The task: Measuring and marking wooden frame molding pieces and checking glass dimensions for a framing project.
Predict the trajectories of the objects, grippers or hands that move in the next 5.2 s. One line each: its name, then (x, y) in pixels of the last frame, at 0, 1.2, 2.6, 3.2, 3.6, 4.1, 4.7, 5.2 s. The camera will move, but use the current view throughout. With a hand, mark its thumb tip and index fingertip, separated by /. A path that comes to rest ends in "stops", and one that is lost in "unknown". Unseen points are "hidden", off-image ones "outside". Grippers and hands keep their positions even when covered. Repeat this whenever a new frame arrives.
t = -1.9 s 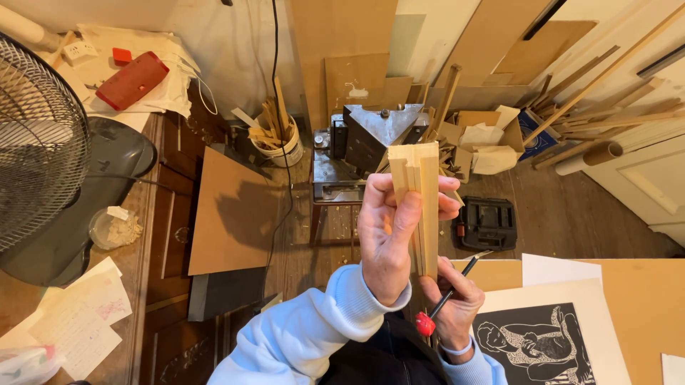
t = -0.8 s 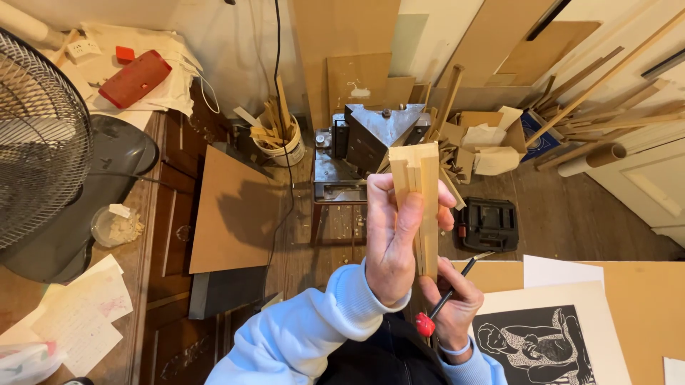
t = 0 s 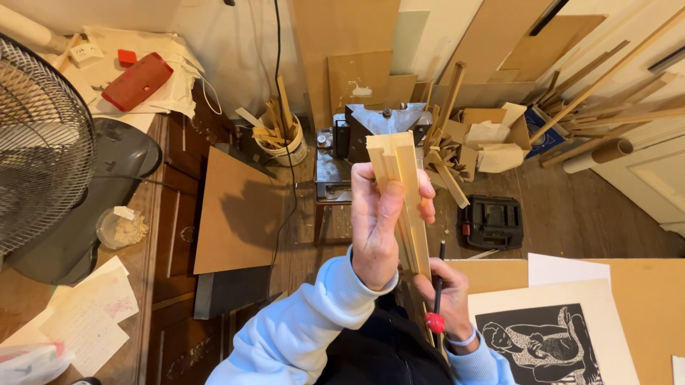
black pencil with red topper: (438, 291) (439, 291) (437, 293) (436, 295) (434, 296) (450, 302) (450, 290) (449, 254)
short wooden molding strip: (413, 212) (414, 214) (404, 220) (405, 222) (403, 223) (386, 211) (353, 170) (365, 145)
long wooden molding strip: (410, 262) (412, 264) (403, 266) (403, 268) (402, 269) (391, 264) (378, 227) (390, 210)
left hand: (394, 187)/(395, 181) (392, 189)/(390, 182) (364, 168)/(404, 154) (375, 175)/(369, 169) (373, 176)/(368, 172) (341, 148)/(343, 144) (254, 60)/(300, 78) (375, 163)/(390, 153)
right hand: (415, 276)/(414, 267) (415, 276)/(415, 271) (409, 280)/(405, 276) (409, 282)/(409, 277) (409, 282)/(408, 277) (426, 287)/(393, 281) (422, 278)/(400, 275) (418, 236)/(396, 231)

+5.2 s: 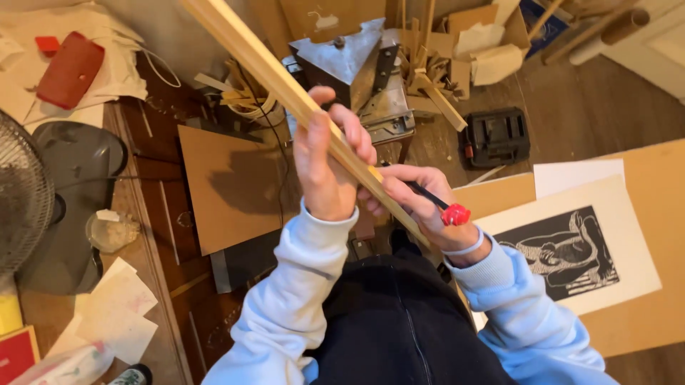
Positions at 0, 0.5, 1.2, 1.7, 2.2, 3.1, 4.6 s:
black pencil with red topper: (428, 197) (434, 193) (437, 230) (434, 233) (431, 232) (492, 203) (480, 225)
short wooden molding strip: (300, 91) (293, 90) (274, 79) (274, 82) (273, 82) (292, 84) (525, 199)
long wooden molding strip: (348, 163) (344, 153) (326, 145) (328, 149) (327, 150) (346, 158) (414, 182)
left hand: (309, 113)/(329, 95) (340, 104)/(327, 119) (305, 83)/(295, 102) (309, 85)/(297, 98) (312, 85)/(298, 100) (335, 94)/(319, 113) (379, 152)/(367, 144)
right hand: (389, 184)/(367, 182) (393, 174)/(375, 167) (413, 216)/(419, 205) (403, 219)/(412, 208) (401, 219)/(407, 207) (460, 184)/(448, 166) (475, 220)/(479, 221)

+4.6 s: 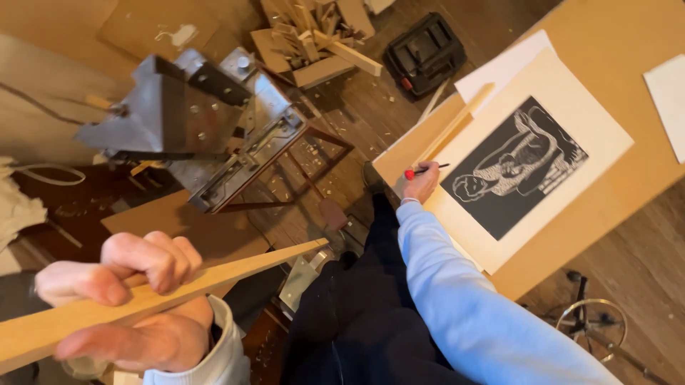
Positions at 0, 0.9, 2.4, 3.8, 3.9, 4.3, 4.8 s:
black pencil with red topper: (425, 170) (352, 115) (293, 85) (286, 102) (283, 90) stops
short wooden molding strip: (452, 126) (416, 127) stops
long wooden molding strip: (198, 286) (269, 187) (227, 166) (251, 152) (248, 140) (250, 142) (243, 147)
left hand: (59, 338)/(110, 280) (314, 172)/(299, 154) (222, 186)/(213, 172) (229, 186)/(221, 181) (228, 186)/(221, 180) (228, 184)/(220, 176) (225, 183)/(216, 173)
right hand: (419, 167)/(422, 167) (337, 132)/(322, 125) (279, 101)/(288, 91) (271, 88)/(281, 96) stops

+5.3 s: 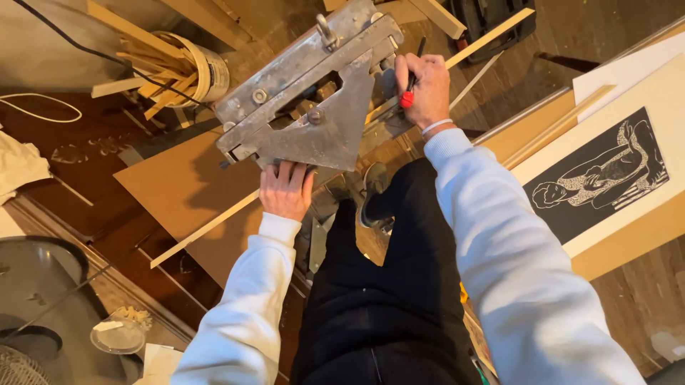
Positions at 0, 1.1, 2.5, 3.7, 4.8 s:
black pencil with red topper: (413, 75) (412, 92) (415, 82) (566, 354) (592, 285)
long wooden molding strip: (345, 137) (338, 154) (330, 133) (325, 293) (613, 252)
cut wooden molding piece: hidden hidden hidden (560, 379) (583, 311)
left hand: (312, 175)/(305, 163) (315, 182)/(306, 165) (316, 180)/(308, 163) outside (502, 291)/(513, 289)
right hand: (398, 73)/(405, 82) (404, 91)/(410, 98) (398, 74)/(407, 86) (521, 346)/(504, 347) (590, 280)/(593, 279)

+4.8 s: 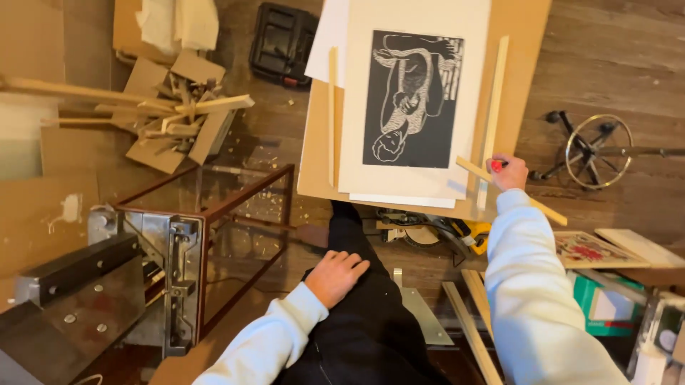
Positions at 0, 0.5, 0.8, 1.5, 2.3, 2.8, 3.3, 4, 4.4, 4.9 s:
black pencil with red topper: (497, 165) (367, 165) (211, 224) (139, 192) (141, 188) (152, 199) (155, 211) (144, 221) stops
cut wooden molding piece: (512, 191) (374, 178) (224, 233) (143, 199) (145, 195) (157, 197) (160, 197) (147, 212) stops
left hand: (355, 278)/(365, 267) (331, 249)/(309, 220) (215, 270)/(209, 259) (189, 282)/(173, 275) (207, 267)/(178, 253) (199, 237)/(181, 230) (202, 237)/(186, 236) (179, 253)/(158, 246) (180, 255)/(158, 249) (175, 257)/(150, 253)
right hand: (489, 163)/(495, 158) (353, 148)/(358, 158) (183, 221)/(202, 227) (156, 207)/(146, 212) (153, 201)/(143, 203) (163, 212)/(156, 212) (163, 229)/(156, 218) (152, 238)/(147, 234) stops

